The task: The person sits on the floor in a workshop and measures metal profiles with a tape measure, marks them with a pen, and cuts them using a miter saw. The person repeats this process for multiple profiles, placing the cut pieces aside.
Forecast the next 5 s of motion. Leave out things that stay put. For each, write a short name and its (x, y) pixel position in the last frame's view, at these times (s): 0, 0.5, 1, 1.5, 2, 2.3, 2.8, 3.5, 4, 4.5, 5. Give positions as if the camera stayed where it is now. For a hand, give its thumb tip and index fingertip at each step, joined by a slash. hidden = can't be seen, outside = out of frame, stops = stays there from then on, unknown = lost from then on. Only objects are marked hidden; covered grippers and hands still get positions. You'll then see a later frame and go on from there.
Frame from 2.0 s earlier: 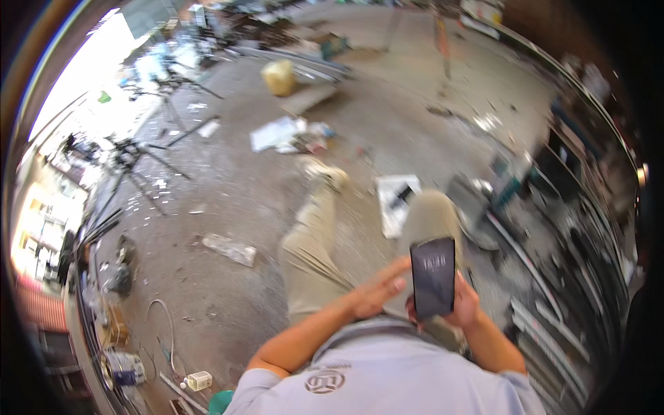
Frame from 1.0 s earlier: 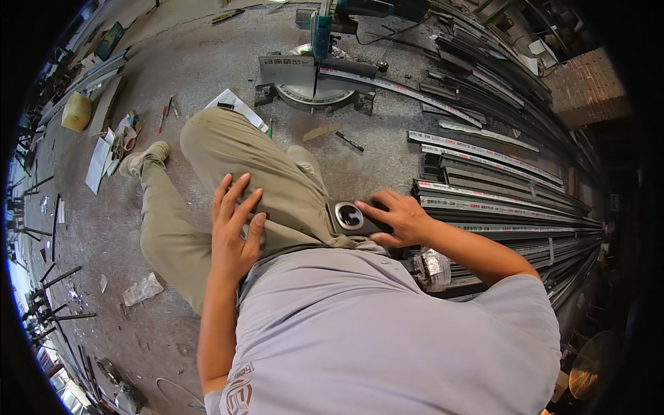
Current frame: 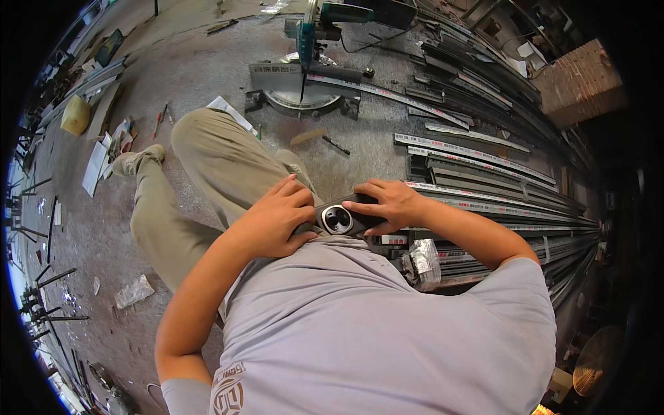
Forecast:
left hand: (312, 235)/(310, 224) (329, 219)/(316, 210) (340, 228)/(332, 213) (339, 227)/(327, 210) (327, 219)/(315, 206) (285, 173)/(276, 170) (285, 190)/(275, 185) (287, 192)/(282, 188) (293, 181)/(287, 177) (277, 180)/(274, 162) (242, 178)/(236, 149)
right hand: (367, 233)/(342, 207) (362, 226)/(336, 211) (328, 242)/(321, 207) (315, 226)/(311, 216) (303, 215)/(306, 197) (317, 211)/(302, 200) (310, 213)/(302, 208) (314, 215)/(312, 212) (315, 203)/(312, 200) (348, 251)/(345, 242) (337, 248)/(327, 237)

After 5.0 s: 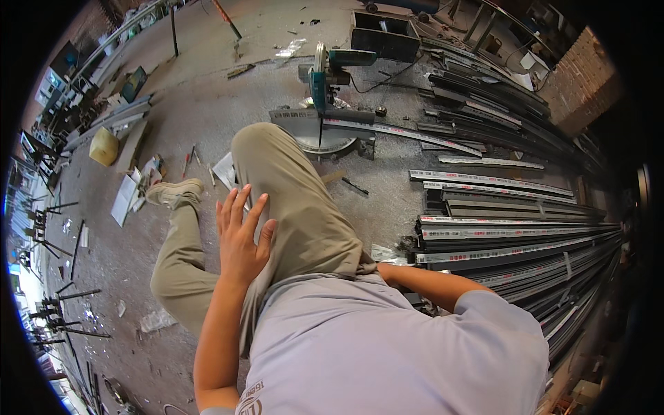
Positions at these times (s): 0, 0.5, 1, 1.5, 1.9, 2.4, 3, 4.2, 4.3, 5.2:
left hand: (271, 220)/(265, 195) (249, 182)/(246, 158) (210, 184)/(217, 185) (253, 272)/(254, 274) (260, 265)/(260, 265) (263, 243)/(263, 237) (272, 220)/(272, 214) (280, 211)/(280, 211) (270, 208)/(271, 210) (286, 165)/(298, 166)
right hand: (360, 283)/(351, 273) (361, 259)/(358, 252) (380, 276)/(379, 272) (374, 271)/(374, 270) (356, 247)/(357, 248) (381, 220)/(376, 221) (417, 206)/(429, 197) (410, 222)/(448, 225) (405, 217)/(443, 219) (282, 217)/(318, 169)

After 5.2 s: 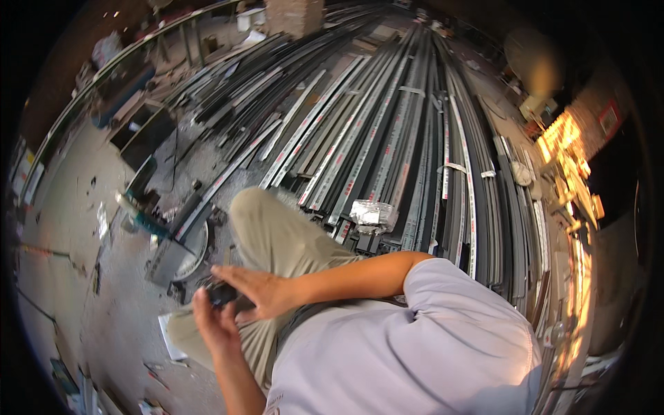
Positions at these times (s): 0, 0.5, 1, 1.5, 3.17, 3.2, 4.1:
black tape measure: (220, 294) (240, 253) hidden hidden (249, 221) stops
narrow dark metal profile with printed white film: (230, 169) (230, 169) (230, 169) (221, 175) (270, 161) stops
left hand: (199, 293)/(205, 283) (229, 278)/(229, 272) (189, 307)/(179, 305) (198, 343)/(184, 344) (191, 295)/(181, 295) (191, 294)/(182, 294) (209, 276)/(194, 282)
right hand: (241, 319)/(215, 268) (247, 268)/(242, 255) (231, 235)/(233, 219) (211, 198)/(215, 200) (341, 237)/(340, 233) (347, 243)/(345, 240) (417, 236)/(421, 234)

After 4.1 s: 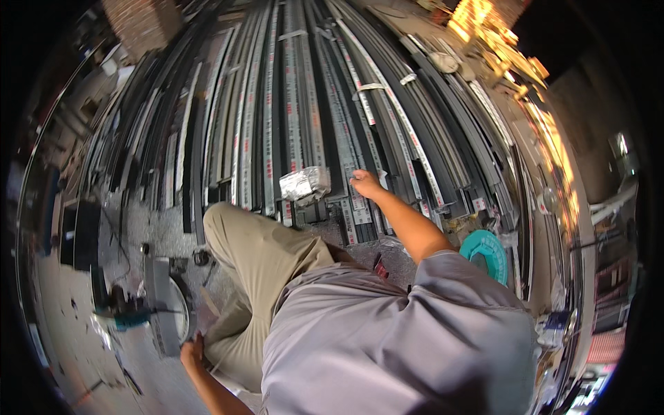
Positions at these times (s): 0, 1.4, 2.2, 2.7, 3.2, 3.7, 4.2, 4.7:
long metal profile with printed white film: hidden (388, 101) (389, 104) (396, 110) (396, 110) (394, 113) (402, 130) (402, 130)
left hand: (199, 332)/(193, 344) (231, 322)/(228, 324) (229, 318)/(229, 317) (224, 314)/(222, 315) (231, 313)/(227, 313) (221, 310)/(220, 311) (177, 341)/(171, 340) (166, 364)/(159, 366)
right hand: (348, 178)/(351, 173) (432, 169)/(452, 173) (413, 173)/(418, 183) (438, 187)/(446, 186) (449, 185)/(453, 184) (408, 174)/(406, 173) (463, 196)/(473, 193) (462, 196)/(476, 187)

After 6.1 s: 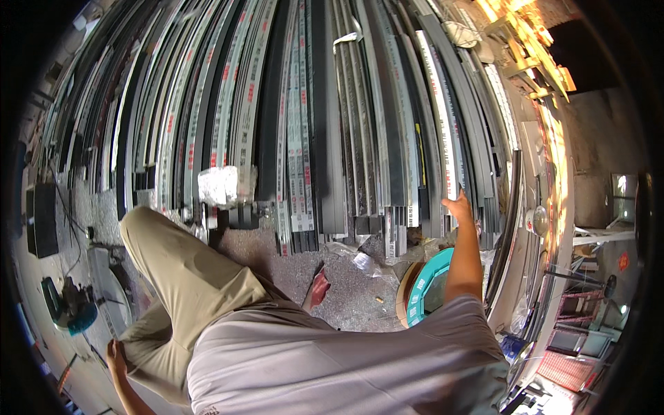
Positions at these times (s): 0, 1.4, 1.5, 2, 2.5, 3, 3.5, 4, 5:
short wide gray metal profile with printed film: (444, 114) (415, 98) (409, 90) (284, 36) (147, 101) (120, 185) (106, 231) (110, 265) (126, 301)
left hand: (114, 339)/(114, 337) (142, 333)/(141, 331) (143, 335)/(141, 333) (160, 319)/(152, 312) (158, 285)/(152, 269) (133, 315)/(127, 280) (116, 313)/(123, 302) (127, 373)/(130, 355) (170, 407)/(145, 403)
right hand: (444, 201)/(459, 188) (405, 151)/(438, 160) (398, 148)/(429, 156) (302, 107)/(306, 108) (136, 172)/(150, 183) (108, 254)/(118, 257) (106, 282)/(124, 285) (86, 249)/(104, 243) (85, 265)/(92, 265)

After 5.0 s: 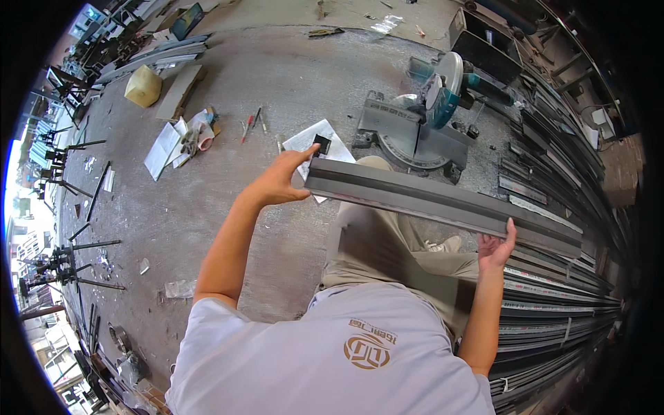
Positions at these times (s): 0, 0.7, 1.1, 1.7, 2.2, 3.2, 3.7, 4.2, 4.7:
short wide gray metal profile with printed film: (441, 204) (333, 98) (213, 122) (330, 116) (398, 175) (375, 234) (387, 246) (398, 242) (390, 232)
green pencil: hidden hidden hidden hidden hidden (373, 176) (373, 176) (421, 180) (460, 185)
left hand: (310, 197)/(318, 146) (297, 175)/(279, 129) (250, 162)/(219, 138) (301, 199)/(288, 150) (333, 227)/(338, 178) (361, 257)/(352, 226) (338, 260)/(332, 237) (340, 253)/(333, 230) (343, 248)/(335, 224)
right hand: (510, 221)/(498, 213) (434, 221)/(450, 203) (474, 251)/(482, 254) (446, 219)/(451, 215) (445, 223)/(449, 220) (433, 210)/(437, 202) (370, 195)/(367, 184) (394, 195)/(395, 192) (446, 206)/(450, 197)

